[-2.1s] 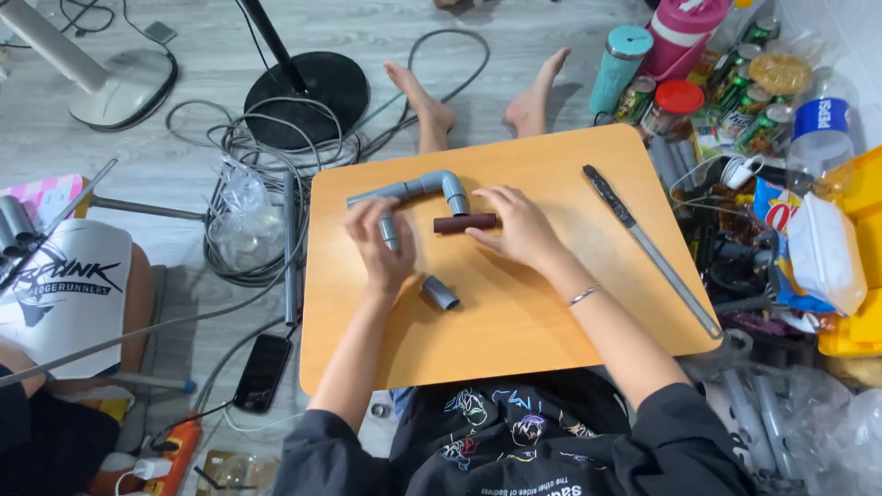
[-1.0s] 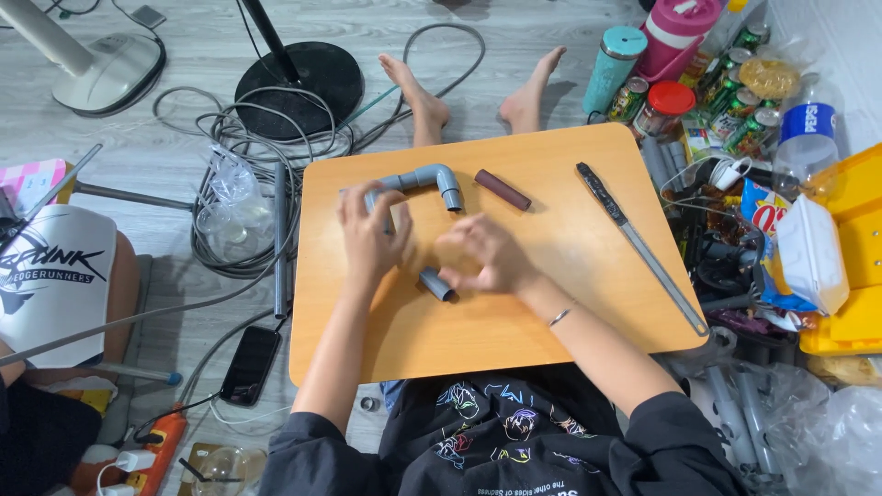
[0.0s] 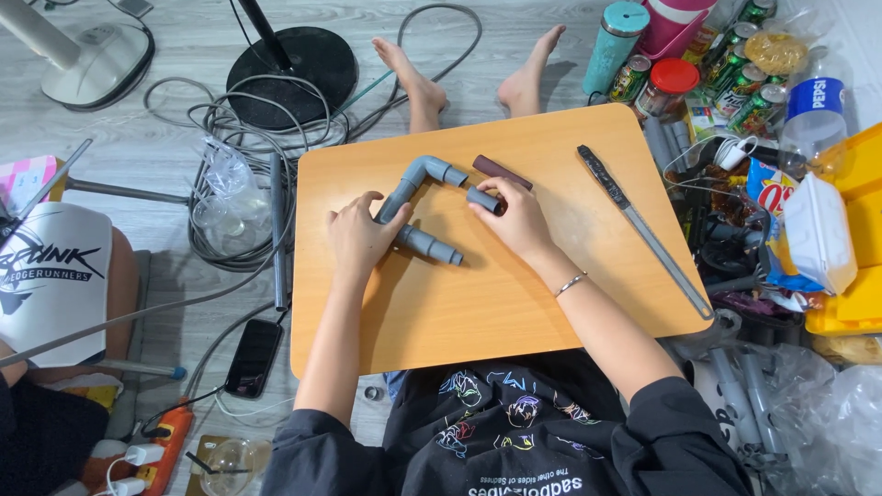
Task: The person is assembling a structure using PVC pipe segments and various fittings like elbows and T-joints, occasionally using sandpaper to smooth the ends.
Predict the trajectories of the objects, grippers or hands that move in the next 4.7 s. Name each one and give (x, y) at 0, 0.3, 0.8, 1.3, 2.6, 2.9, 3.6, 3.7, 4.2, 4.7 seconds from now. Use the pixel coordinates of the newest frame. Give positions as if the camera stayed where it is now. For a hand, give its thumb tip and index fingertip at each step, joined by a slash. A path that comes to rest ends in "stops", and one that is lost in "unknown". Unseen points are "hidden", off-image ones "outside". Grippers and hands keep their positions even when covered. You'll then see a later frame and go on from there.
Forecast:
grey PVC pipe assembly with elbow and T-joint: (397, 200) (401, 200) (402, 199) (403, 189) (425, 187) (430, 186) (435, 193) stops
short grey PVC pipe piece: (484, 200) (483, 190) (478, 190) (484, 174) (500, 175) (498, 177) (496, 191) (496, 193) (498, 180) (502, 179)
left hand: (406, 207)/(381, 201) (406, 213)/(389, 201) (412, 213)/(395, 202) (412, 207)/(395, 189) (418, 212)/(402, 190) (420, 211)/(404, 189) stops
right hand: (474, 209)/(479, 191) (479, 202)/(484, 180) (476, 204)/(491, 191) (486, 181)/(499, 175) (495, 181)/(507, 170) (497, 181)/(508, 175) (495, 185)/(488, 162) (495, 185)/(488, 162) (492, 188)/(487, 163) (502, 175)/(495, 158)

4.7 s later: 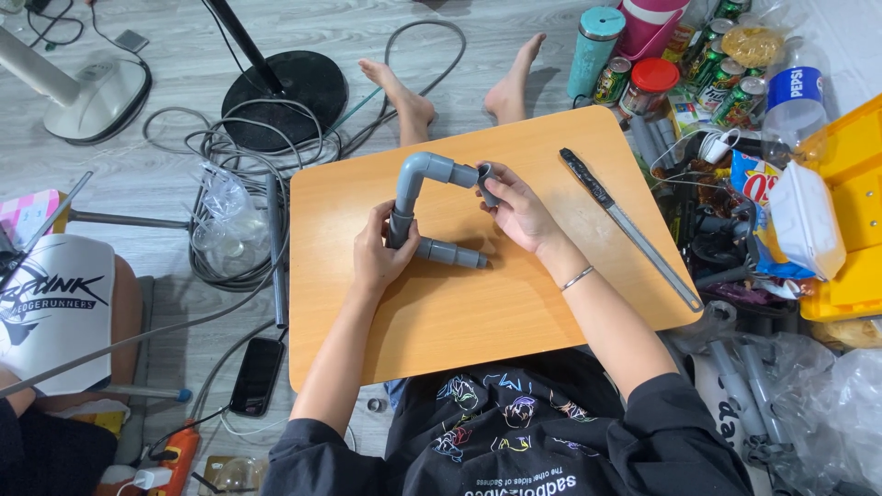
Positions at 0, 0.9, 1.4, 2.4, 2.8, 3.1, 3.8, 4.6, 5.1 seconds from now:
short grey PVC pipe piece: (488, 185) (491, 183) (490, 186) (491, 194) (475, 211) (467, 223) (468, 225) (469, 210) (480, 200)
right hand: (488, 180)/(480, 164) (497, 174)/(506, 178) (494, 177)/(485, 165) (471, 197)/(472, 164) (466, 224)/(458, 196) (458, 236)/(448, 212) (457, 236)/(452, 219) (459, 219)/(453, 200) (467, 203)/(470, 190)

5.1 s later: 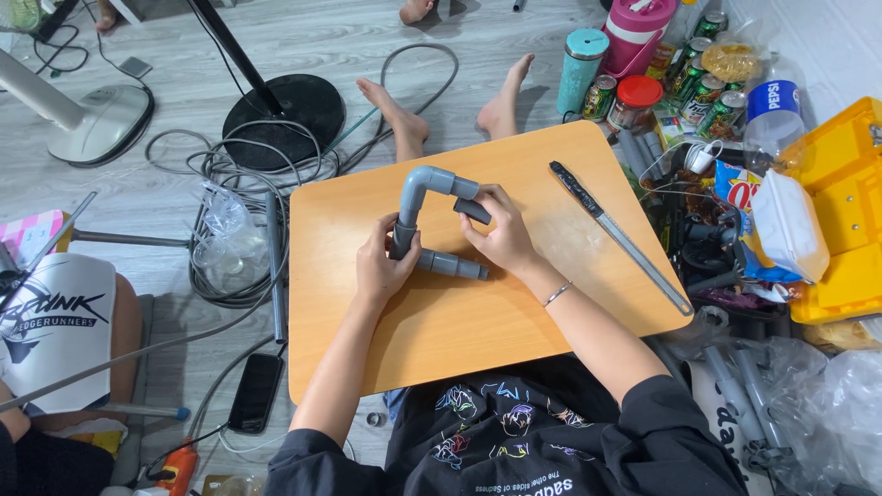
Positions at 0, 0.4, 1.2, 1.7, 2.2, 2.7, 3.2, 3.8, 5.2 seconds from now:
short grey PVC pipe piece: (473, 211) (472, 217) (456, 229) (458, 230) (458, 232) (493, 191) (491, 194) (490, 195) (456, 229)
right hand: (459, 214)/(462, 201) (456, 216)/(460, 201) (450, 240)/(444, 217) (453, 242)/(445, 221) (454, 243)/(446, 224) (495, 186)/(485, 171) (492, 186)/(476, 182) (487, 196)/(474, 181) (449, 239)/(442, 222)

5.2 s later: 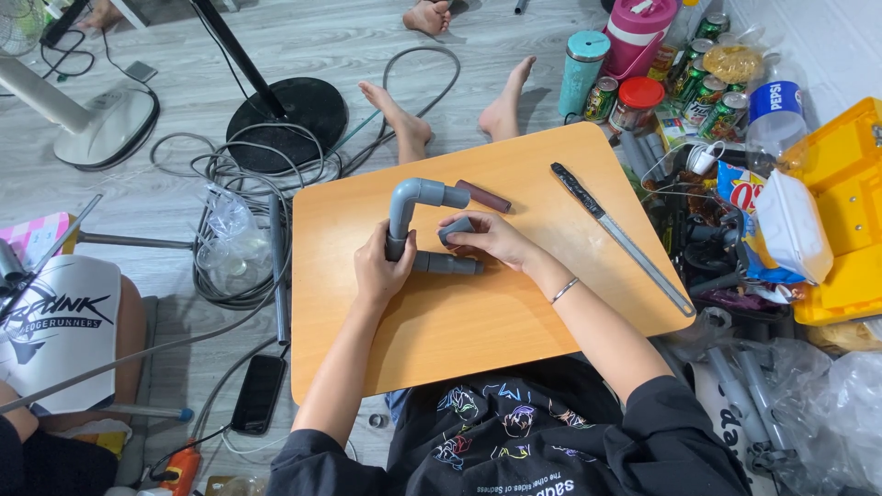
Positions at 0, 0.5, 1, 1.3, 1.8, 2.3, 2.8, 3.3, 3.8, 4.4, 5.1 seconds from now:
short grey PVC pipe piece: (456, 230) (456, 230) (487, 202) (484, 204) (485, 205) (487, 198) stops
right hand: (449, 240)/(442, 223) (448, 240)/(442, 223) (485, 199)/(473, 186) (479, 203)/(470, 185) (482, 196)/(468, 185) (487, 192)/(469, 181) (486, 197)/(467, 184) (488, 194)/(467, 184) (485, 196)/(467, 186) (484, 201)/(466, 187) (497, 187)/(474, 184)

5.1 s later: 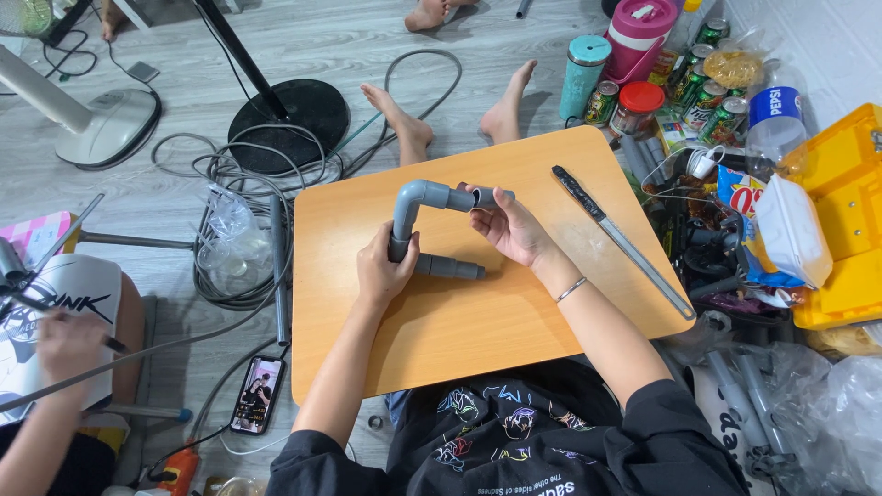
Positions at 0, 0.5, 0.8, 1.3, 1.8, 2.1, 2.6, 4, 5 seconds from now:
grey PVC pipe assembly with elbow and T-joint: (402, 227) (404, 223) (405, 222) (407, 217) (408, 217) (391, 220) (353, 211) stops
short grey PVC pipe piece: (492, 198) (492, 201) (493, 201) (481, 206) (465, 232) (467, 227) (474, 212) (466, 211) (466, 210)
left hand: (416, 233)/(404, 227) (416, 232)/(405, 225) (418, 232)/(407, 222) (421, 230)/(407, 216) (423, 231)/(409, 216) (408, 228)/(392, 217) (364, 214)/(358, 216) (363, 214)/(355, 216) (368, 216)/(367, 216)
right hand: (498, 188)/(476, 185) (485, 197)/(470, 186) (487, 198)/(475, 189) (470, 209)/(466, 196) (454, 243)/(450, 226) (451, 234)/(448, 222) (464, 217)/(460, 198) stops

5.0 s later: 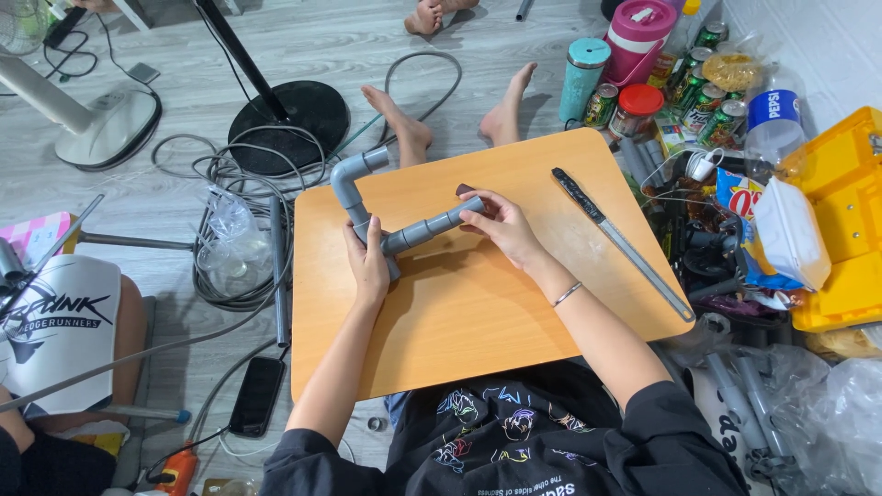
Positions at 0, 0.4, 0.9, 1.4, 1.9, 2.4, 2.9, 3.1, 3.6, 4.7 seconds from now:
grey PVC pipe assembly with elbow and T-joint: (358, 214) (363, 214) (342, 213) (373, 214) (389, 214) (399, 216) (396, 214) (395, 214) (405, 220) (411, 225)
short grey PVC pipe piece: (466, 211) (475, 211) (518, 193) (517, 202) (517, 202) (517, 202) (506, 217) (499, 220) (505, 218) (499, 231)
maroon sandpaper roll: (467, 190) (467, 190) (467, 190) (461, 177) (452, 184) (459, 182) (437, 192) (432, 195) (448, 204) (488, 197)
left hand: (368, 217)/(368, 216) (372, 218)/(370, 213) (351, 216)/(350, 211) (378, 220)/(386, 215) (393, 221)/(402, 217) (399, 219)/(409, 219) (394, 217)/(407, 216) (394, 218)/(404, 216) (409, 228)/(417, 225) (420, 234)/(421, 228)
right hand: (461, 213)/(462, 194) (457, 221)/(462, 198) (507, 196)/(507, 189) (484, 191)/(490, 183) (479, 194)/(485, 179) (492, 186)/(493, 163) (479, 199)/(477, 186) (468, 210)/(469, 193) (474, 201)/(480, 192) (476, 192)/(479, 181)

